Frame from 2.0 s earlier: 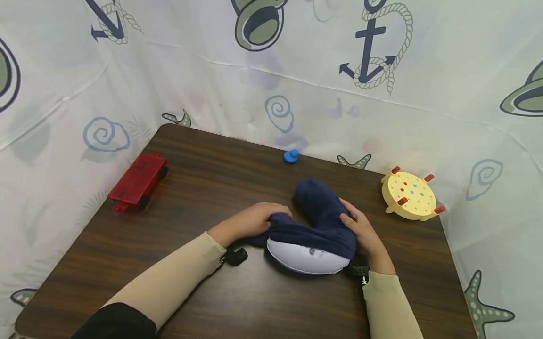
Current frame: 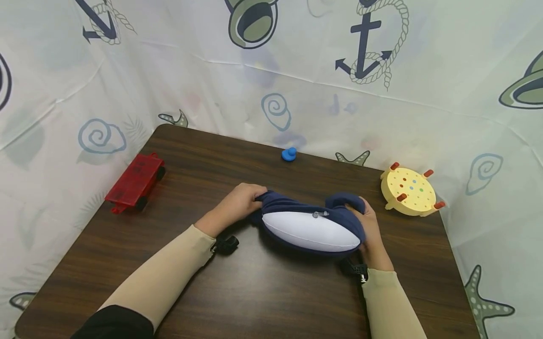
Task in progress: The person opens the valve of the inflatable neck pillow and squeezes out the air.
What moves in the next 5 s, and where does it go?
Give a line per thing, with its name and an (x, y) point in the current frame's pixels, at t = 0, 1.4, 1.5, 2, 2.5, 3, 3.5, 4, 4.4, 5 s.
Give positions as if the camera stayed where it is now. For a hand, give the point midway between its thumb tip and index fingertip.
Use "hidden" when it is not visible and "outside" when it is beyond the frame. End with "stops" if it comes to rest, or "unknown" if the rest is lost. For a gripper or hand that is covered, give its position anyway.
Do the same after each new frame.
navy inflatable neck pillow: (311, 220) (304, 224) (306, 222) (307, 222) (305, 219) (306, 219) (299, 227) (299, 224) (301, 220) (296, 214)
left hand: (255, 202) (266, 193) (268, 195) (269, 197) (269, 194) (269, 191) (271, 199) (274, 203) (275, 198) (268, 198)
right hand: (339, 203) (325, 205) (328, 206) (332, 205) (330, 202) (336, 198) (330, 207) (320, 206) (327, 202) (323, 209)

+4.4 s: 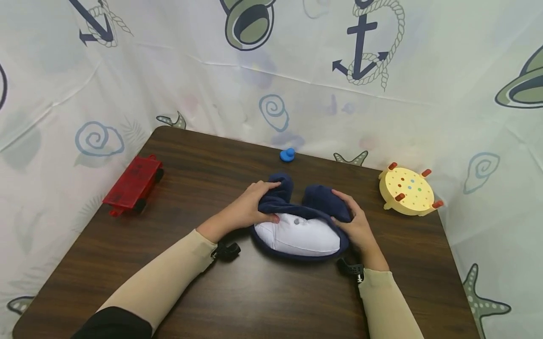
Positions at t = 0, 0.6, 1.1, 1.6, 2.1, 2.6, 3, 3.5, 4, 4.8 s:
navy inflatable neck pillow: (300, 221) (295, 215) (293, 219) (288, 220) (286, 221) (286, 222) (287, 222) (287, 223) (290, 211) (294, 213)
left hand: (273, 200) (267, 199) (264, 204) (252, 213) (254, 203) (256, 202) (258, 202) (259, 204) (255, 197) (270, 200)
right hand: (325, 202) (322, 209) (313, 212) (315, 209) (317, 209) (316, 209) (316, 208) (312, 211) (315, 208) (316, 214)

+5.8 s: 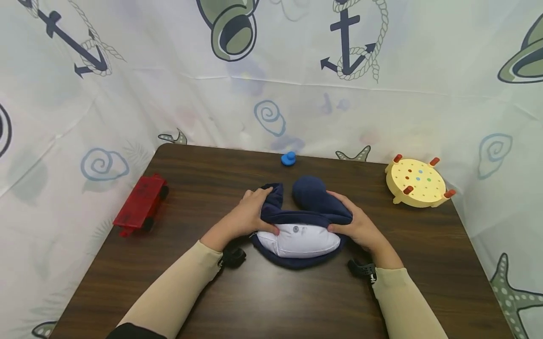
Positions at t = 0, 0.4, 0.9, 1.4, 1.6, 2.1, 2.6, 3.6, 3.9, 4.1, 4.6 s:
left hand: (271, 210) (272, 215) (273, 214) (271, 213) (272, 211) (270, 214) (269, 209) (269, 207) (271, 209) (270, 209) (260, 208)
right hand: (321, 210) (321, 206) (321, 207) (321, 212) (323, 212) (325, 208) (329, 217) (327, 206) (329, 206) (330, 207) (336, 198)

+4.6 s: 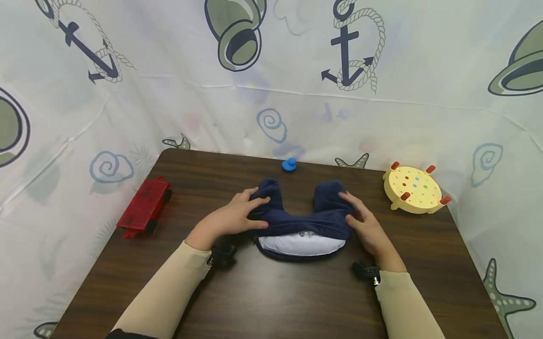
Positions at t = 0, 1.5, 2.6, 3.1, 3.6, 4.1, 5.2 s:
left hand: (262, 211) (273, 213) (273, 204) (278, 216) (274, 213) (275, 229) (264, 205)
right hand: (335, 202) (314, 210) (315, 207) (307, 218) (309, 211) (306, 226) (308, 221)

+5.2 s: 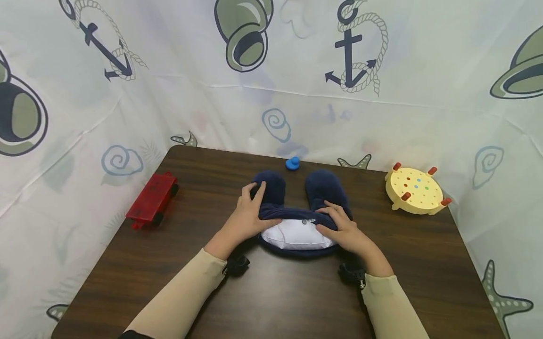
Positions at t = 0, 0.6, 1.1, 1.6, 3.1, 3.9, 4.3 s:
navy inflatable neck pillow: (299, 218) (300, 217) (299, 224) (301, 224) (295, 230) (299, 230) (299, 226)
right hand: (310, 218) (314, 211) (318, 211) (321, 209) (316, 204) (322, 205) (329, 197)

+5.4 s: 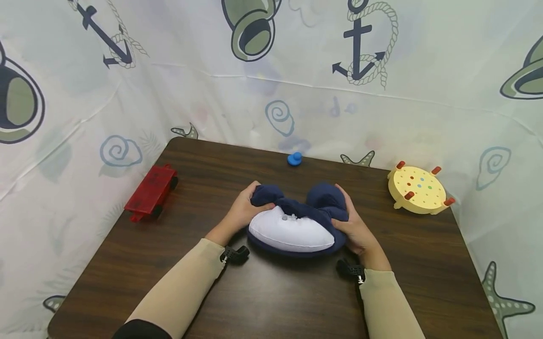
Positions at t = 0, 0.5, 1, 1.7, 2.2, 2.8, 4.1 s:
left hand: (265, 200) (265, 197) (261, 194) (253, 179) (256, 189) (261, 194) (266, 202)
right hand: (325, 202) (326, 208) (328, 209) (349, 191) (328, 200) (312, 209) (325, 199)

